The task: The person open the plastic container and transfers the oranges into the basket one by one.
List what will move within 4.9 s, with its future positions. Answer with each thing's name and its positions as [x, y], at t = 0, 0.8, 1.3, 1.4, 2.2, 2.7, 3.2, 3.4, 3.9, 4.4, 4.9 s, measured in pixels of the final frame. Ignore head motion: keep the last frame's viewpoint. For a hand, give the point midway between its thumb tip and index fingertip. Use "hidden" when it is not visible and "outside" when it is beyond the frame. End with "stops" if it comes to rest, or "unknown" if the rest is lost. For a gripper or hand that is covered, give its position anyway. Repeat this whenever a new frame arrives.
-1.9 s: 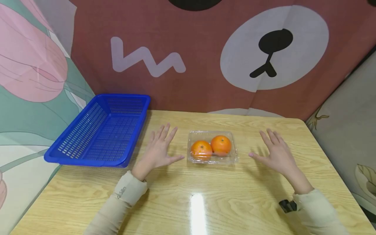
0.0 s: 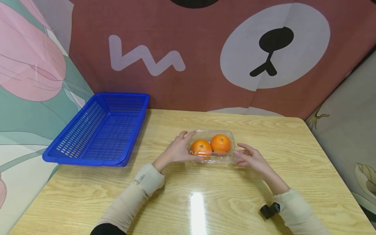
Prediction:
left hand: [201, 145] [204, 148] [203, 146] [203, 146] [202, 145] [202, 143] [201, 141] [200, 141] [201, 140] [199, 139] [198, 137]
right hand: [239, 148] [235, 153] [232, 152] stops

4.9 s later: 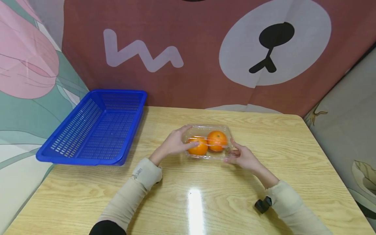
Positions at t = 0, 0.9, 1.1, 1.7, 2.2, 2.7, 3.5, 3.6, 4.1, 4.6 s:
clear plastic clamshell container: [208, 143] [207, 143] [207, 142] [207, 139] stops
left hand: [197, 135] [191, 127] [189, 123] [185, 120] [185, 118] [187, 122] [186, 124] stops

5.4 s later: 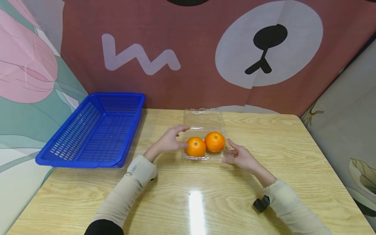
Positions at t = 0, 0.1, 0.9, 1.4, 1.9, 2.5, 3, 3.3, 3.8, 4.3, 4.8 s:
orange: [196, 148] [196, 148] [196, 148] [196, 147] [197, 147] [195, 144] [194, 138] [194, 137] [193, 135] [191, 129] [189, 124]
left hand: [191, 137] [192, 139] [198, 145] [200, 146] [201, 146] [200, 142] [199, 134] [199, 134] [197, 131] [194, 124] [192, 119]

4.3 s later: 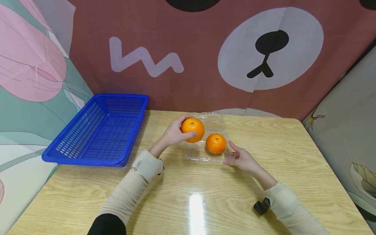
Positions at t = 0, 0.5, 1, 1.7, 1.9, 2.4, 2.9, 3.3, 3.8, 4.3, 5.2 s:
orange: [193, 130] [191, 125] [186, 118] [178, 108] [176, 106] [167, 102] [154, 100] [145, 98] [135, 98] [129, 99] [127, 97]
left hand: [196, 125] [194, 120] [190, 113] [182, 103] [179, 101] [169, 96] [155, 93] [145, 92] [135, 92] [129, 92] [127, 92]

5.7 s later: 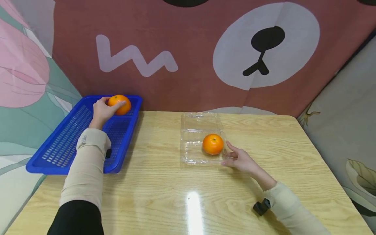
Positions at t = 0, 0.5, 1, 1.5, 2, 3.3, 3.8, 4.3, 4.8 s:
orange: [119, 104] [120, 110] [123, 114] [123, 118] [123, 119] [123, 122] stops
left hand: [118, 100] [118, 106] [120, 112] [122, 116] [123, 117] unknown

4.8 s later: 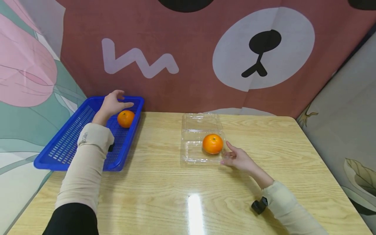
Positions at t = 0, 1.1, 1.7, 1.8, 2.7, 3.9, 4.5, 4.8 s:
left hand: [129, 98] [143, 96] [152, 99] [154, 99] [172, 105] [191, 122] [198, 129] [201, 134]

